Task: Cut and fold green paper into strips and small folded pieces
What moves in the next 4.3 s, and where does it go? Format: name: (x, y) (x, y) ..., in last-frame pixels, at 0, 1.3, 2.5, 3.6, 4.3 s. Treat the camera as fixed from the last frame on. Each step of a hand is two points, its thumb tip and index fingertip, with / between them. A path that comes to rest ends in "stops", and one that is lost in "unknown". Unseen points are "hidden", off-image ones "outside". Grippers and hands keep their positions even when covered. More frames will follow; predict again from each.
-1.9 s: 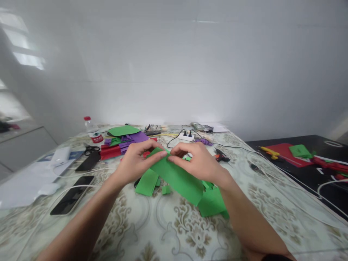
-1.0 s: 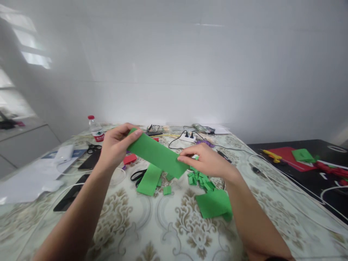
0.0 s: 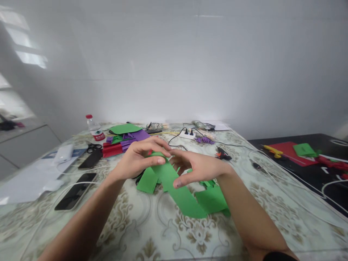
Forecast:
green paper sheet: (177, 188) (172, 183) (171, 183) (169, 203) (169, 189)
left hand: (166, 160)/(169, 155) (167, 153)/(167, 154) (167, 155)/(167, 158) (168, 149)/(168, 150) (163, 143)/(161, 145)
right hand: (172, 188)/(157, 155) (169, 156)/(169, 149) (171, 155)/(171, 157) (172, 150)/(172, 151) (173, 145)/(173, 146)

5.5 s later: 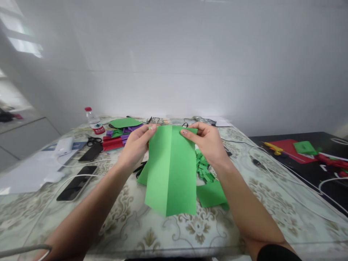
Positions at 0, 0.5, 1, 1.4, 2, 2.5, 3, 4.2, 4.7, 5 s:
green paper sheet: (171, 169) (172, 165) (172, 165) (171, 158) (172, 158) (171, 154) (168, 153) (163, 144) (159, 136) (165, 139)
left hand: (159, 127)/(160, 129) (156, 127)/(144, 145) (153, 129)/(145, 144) stops
right hand: (180, 131)/(184, 131) (186, 124)/(191, 133) (186, 125)/(192, 135) (186, 124)/(188, 135) (187, 125)/(192, 140) (190, 124)/(195, 139) (191, 123)/(193, 138) (188, 125)/(189, 132) (178, 132)/(180, 129) (185, 127)/(186, 131)

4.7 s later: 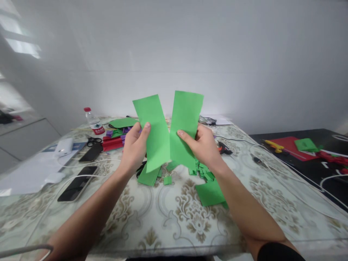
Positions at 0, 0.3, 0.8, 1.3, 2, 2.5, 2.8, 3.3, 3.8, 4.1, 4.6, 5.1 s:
green paper sheet: (158, 136) (164, 138) (161, 139) (156, 131) (154, 132) (156, 128) (158, 135) (151, 121) (150, 120) stops
left hand: (152, 123)/(152, 130) (162, 129)/(160, 136) (157, 126)/(153, 133) (144, 125)/(140, 139) (146, 122)/(143, 132) (155, 125)/(148, 129) (155, 126)/(148, 134) (152, 127)/(143, 136) (152, 127)/(144, 134) stops
right hand: (177, 131)/(179, 128) (184, 125)/(185, 130) (182, 128)/(186, 137) (183, 127)/(191, 140) (176, 136)/(173, 131) (178, 130)/(176, 136) (184, 127)/(188, 140) (184, 128)/(188, 140) (185, 128)/(189, 140) stops

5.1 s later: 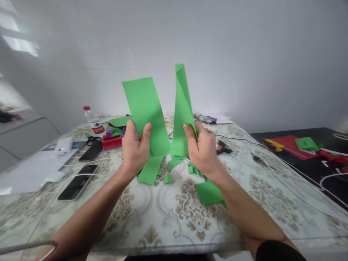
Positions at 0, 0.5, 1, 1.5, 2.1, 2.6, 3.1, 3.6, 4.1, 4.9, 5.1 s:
green paper sheet: (147, 117) (146, 116) (144, 114) (145, 114) (155, 121) (160, 143) (170, 144) (171, 150) (170, 155) (159, 156) (157, 157)
green paper strip: hidden hidden hidden (181, 127) (179, 153) (183, 166) stops
left hand: (150, 124)/(143, 131) (150, 123)/(141, 131) (147, 121)/(140, 128) (146, 121)/(142, 125) (152, 124)/(148, 132) (163, 139)/(160, 137) (169, 148)/(169, 141) (164, 134)/(165, 147) (168, 138)/(176, 135) (176, 145)/(169, 144) (176, 146)/(168, 144)
right hand: (186, 126)/(192, 138) (186, 125)/(191, 137) (189, 124)/(192, 135) (185, 129)/(186, 135) (182, 154)/(184, 152) (181, 146)/(182, 145) (192, 115)/(181, 128) (179, 127)/(180, 129) (175, 134)/(174, 132) (178, 140)/(174, 132) (176, 138)/(178, 134)

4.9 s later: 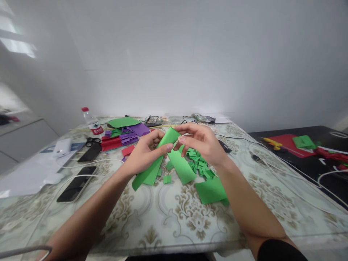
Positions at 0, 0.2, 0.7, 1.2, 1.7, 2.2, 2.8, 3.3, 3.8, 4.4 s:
green paper sheet: (158, 157) (156, 158) (153, 169) (152, 169) (151, 171) (150, 172) (149, 174) (149, 174) (151, 172) (156, 171)
left hand: (174, 145)/(168, 145) (175, 146)/(167, 145) (171, 142)/(169, 144) (170, 143)/(166, 146) (171, 145)/(166, 149) (171, 146)/(166, 149) (172, 147)/(167, 151) (171, 147)/(166, 151) (171, 146)/(165, 150) (167, 138)/(164, 147)
right hand: (177, 140)/(173, 132) (174, 138)/(177, 134) (173, 142)/(173, 138) (172, 144)/(173, 138) (171, 146)/(171, 140) (171, 148)/(171, 141) (171, 148)/(171, 143) (171, 148)/(171, 143) (170, 152)/(171, 140) (172, 144)/(175, 148)

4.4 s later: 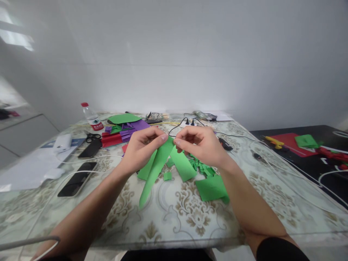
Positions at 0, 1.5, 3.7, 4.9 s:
green paper sheet: (157, 167) (161, 119) (169, 153) (178, 212)
left hand: (168, 135)/(165, 144) (145, 121)/(141, 126) (162, 145)/(159, 148) (176, 183)/(168, 192)
right hand: (174, 141)/(176, 144) (196, 121)/(199, 124) (133, 257)/outside (170, 176)/(174, 183)

